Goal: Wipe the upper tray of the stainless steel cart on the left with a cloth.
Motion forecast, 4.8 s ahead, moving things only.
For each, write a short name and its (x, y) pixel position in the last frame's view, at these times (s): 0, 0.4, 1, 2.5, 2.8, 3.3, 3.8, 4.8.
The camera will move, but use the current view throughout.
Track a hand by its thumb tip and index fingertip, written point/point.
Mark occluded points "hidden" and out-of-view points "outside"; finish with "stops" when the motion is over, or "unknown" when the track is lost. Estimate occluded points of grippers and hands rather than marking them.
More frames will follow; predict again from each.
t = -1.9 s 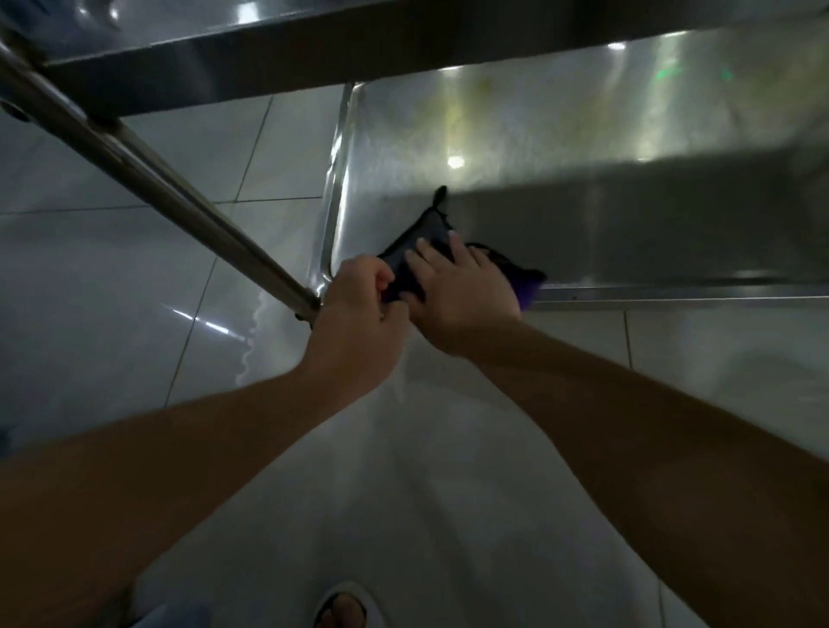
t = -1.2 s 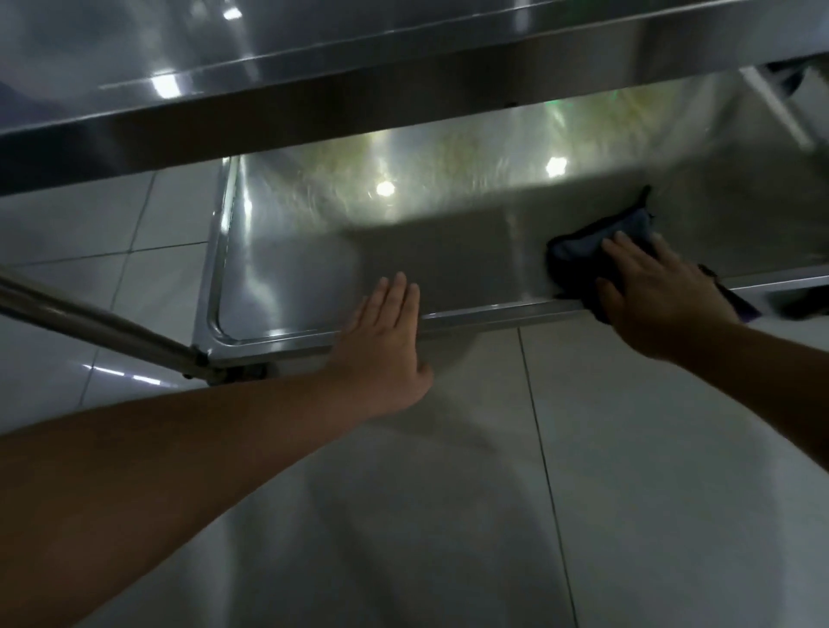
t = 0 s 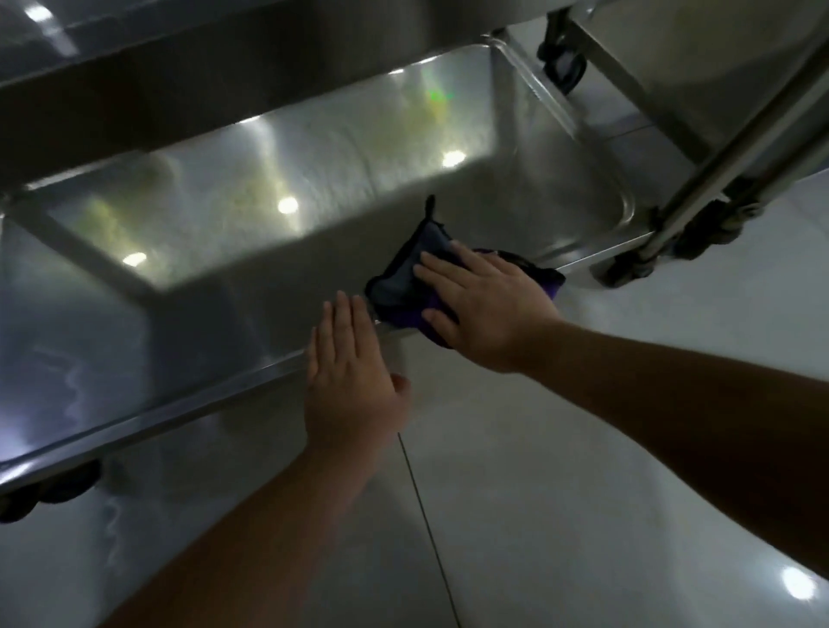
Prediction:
purple and dark grey cloth: (440, 274) (590, 193) (455, 217) (284, 237) (184, 283) (226, 248) (189, 271) (200, 290)
left hand: (399, 370)/(349, 294) (392, 387)/(356, 305) (395, 390)/(358, 308) (188, 446)/(105, 367) (180, 447)/(98, 371) (185, 444)/(106, 372) (59, 448)/outside (41, 452)/(17, 422)
right hand: (426, 308)/(423, 265) (567, 204)/(586, 172) (439, 240)/(428, 204) (238, 252)/(276, 214) (160, 305)/(171, 259) (190, 267)/(237, 230) (155, 289)/(185, 245) (177, 313)/(181, 270)

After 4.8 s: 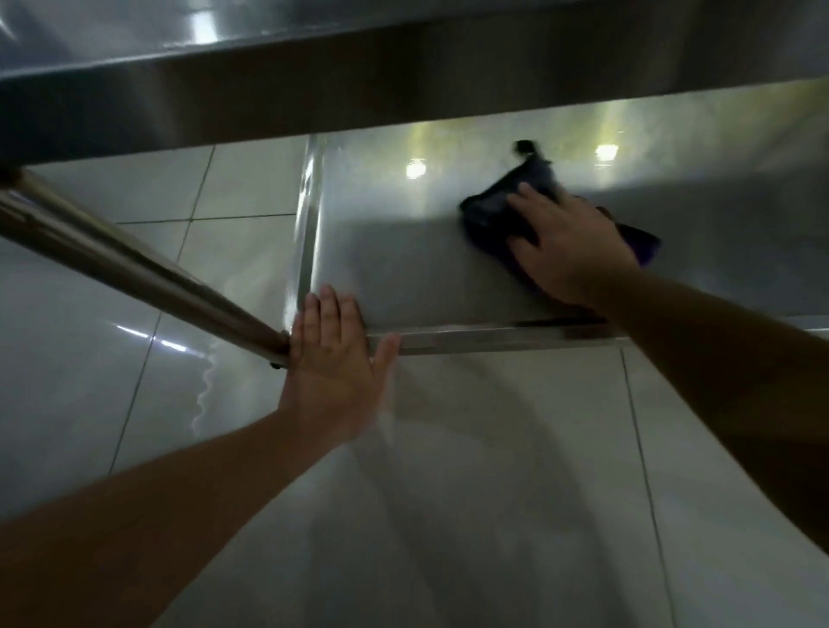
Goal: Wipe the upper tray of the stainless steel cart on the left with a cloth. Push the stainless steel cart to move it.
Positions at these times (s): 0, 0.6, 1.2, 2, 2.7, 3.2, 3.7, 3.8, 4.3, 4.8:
purple and dark grey cloth: (534, 220) (559, 274) (826, 286) outside hidden hidden hidden hidden hidden hidden
left hand: (384, 326)/(341, 291) (389, 326)/(340, 294) (623, 322)/(593, 262) (687, 620)/(620, 569) unknown
right hand: (511, 236)/(512, 195) (526, 318)/(523, 251) (765, 331)/(791, 254) outside unknown

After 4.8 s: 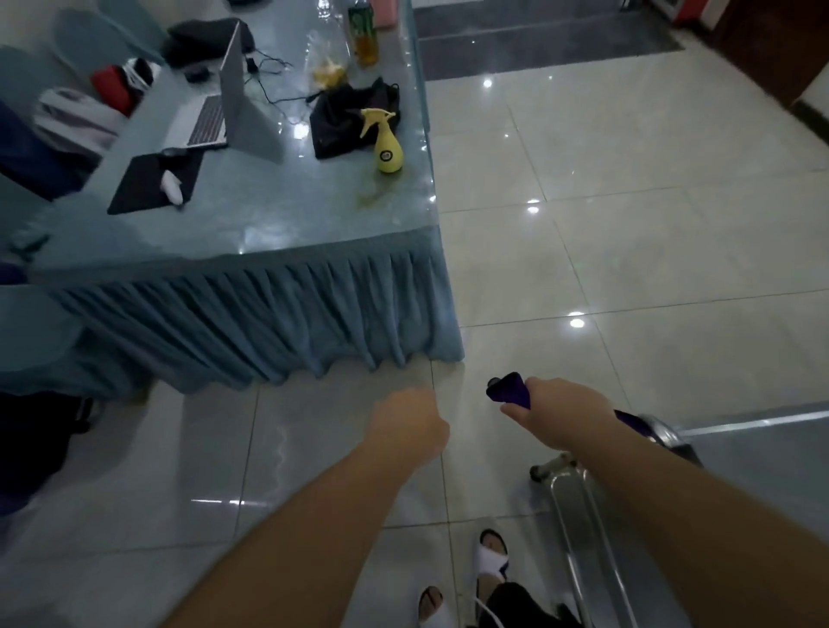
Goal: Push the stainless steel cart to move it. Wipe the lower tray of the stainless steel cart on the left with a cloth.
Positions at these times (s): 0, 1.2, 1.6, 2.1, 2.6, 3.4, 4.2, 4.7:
purple and dark grey cloth: (512, 391) (687, 180) (808, 221) outside outside (803, 383) (798, 457) (821, 468)
left hand: (430, 415)/(427, 408) (631, 149)/(630, 151) (753, 161)/(752, 166) outside outside (813, 366)/(814, 376) (773, 424)/(776, 432) (807, 429)/(824, 439)
right hand: (504, 401)/(534, 403) (675, 179)/(682, 197) (796, 216)/(786, 238) outside outside (807, 375)/(786, 379) (800, 449)/(787, 460) (820, 459)/(814, 474)

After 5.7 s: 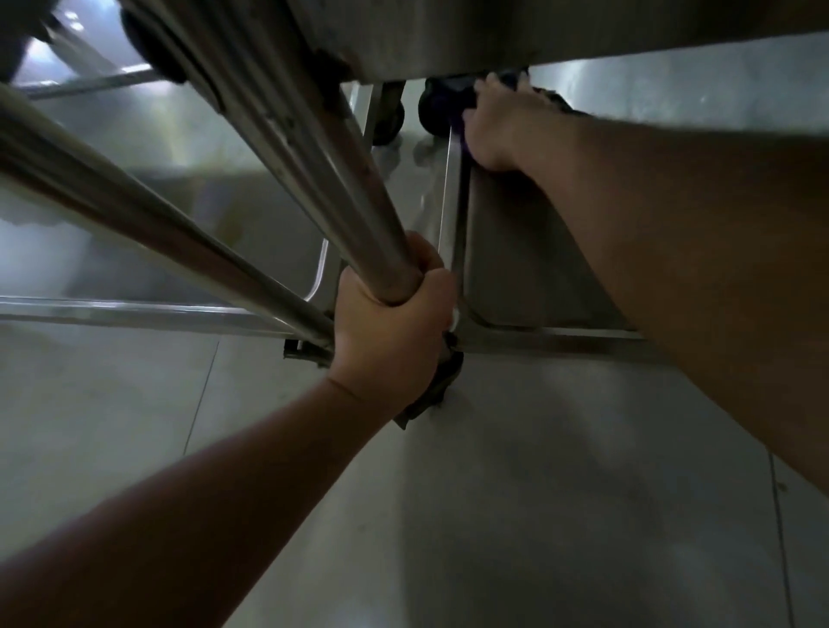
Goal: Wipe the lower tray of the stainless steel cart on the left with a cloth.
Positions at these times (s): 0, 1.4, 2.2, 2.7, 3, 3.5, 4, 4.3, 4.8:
purple and dark grey cloth: (473, 98) (492, 269) (720, 276) (655, 211) outside (574, 170) outside (696, 224) outside
left hand: (446, 279)/(441, 295) (436, 282)/(438, 296) (537, 379)/(538, 388) (536, 280)/(494, 238) (559, 285)/(515, 226) stops
right hand: (470, 120)/(480, 92) (443, 302)/(420, 262) (684, 307)/(655, 260) (629, 230)/(605, 190) outside (558, 196)/(540, 163) outside (664, 248)/(650, 205) outside

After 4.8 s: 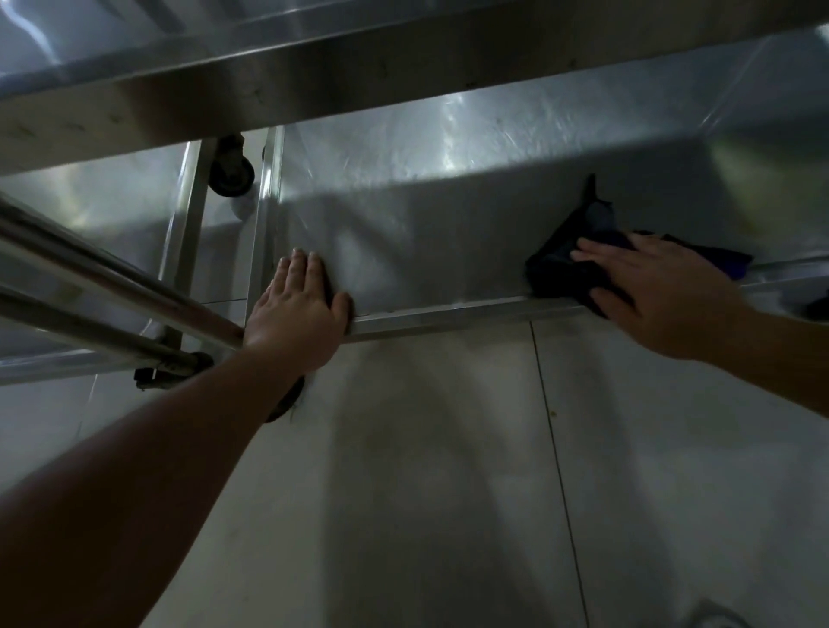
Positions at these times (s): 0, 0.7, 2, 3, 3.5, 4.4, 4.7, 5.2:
purple and dark grey cloth: (598, 256) (636, 239) (574, 145) (623, 225) (794, 207) outside (761, 236) outside
left hand: (344, 288)/(308, 250) (477, 247)/(451, 208) (492, 249)/(453, 212) (499, 249)/(454, 214) (507, 249)/(455, 215) (594, 253)/(558, 210) (644, 239)/(603, 201) (645, 241)/(602, 201)
right hand: (592, 290)/(577, 256) (622, 268)/(605, 235) (525, 151)/(531, 129) (599, 253)/(583, 217) (774, 221)/(757, 208) (798, 237)/(805, 210) (730, 260)/(714, 220) (827, 220)/(811, 217)

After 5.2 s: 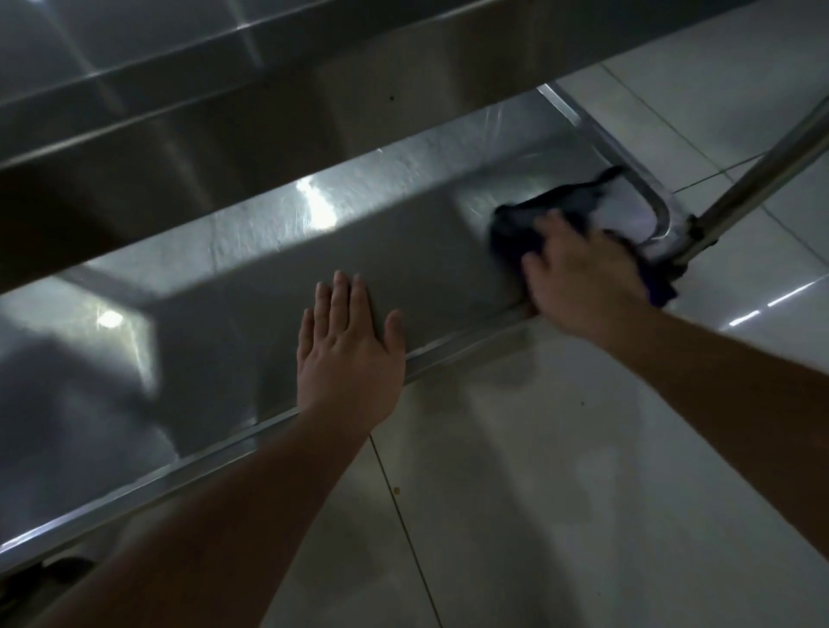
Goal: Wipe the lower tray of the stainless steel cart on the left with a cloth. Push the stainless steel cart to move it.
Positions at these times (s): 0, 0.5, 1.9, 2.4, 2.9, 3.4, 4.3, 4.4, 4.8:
purple and dark grey cloth: (567, 233) (535, 136) (456, 317) (237, 445) outside hidden hidden hidden hidden
left hand: (390, 310)/(349, 273) (390, 312)/(352, 272) (370, 315)/(347, 279) (160, 443)/(162, 403) outside unknown
right hand: (532, 250)/(537, 238) (514, 155)/(530, 126) (431, 361)/(442, 314) (212, 507)/(230, 462) outside unknown

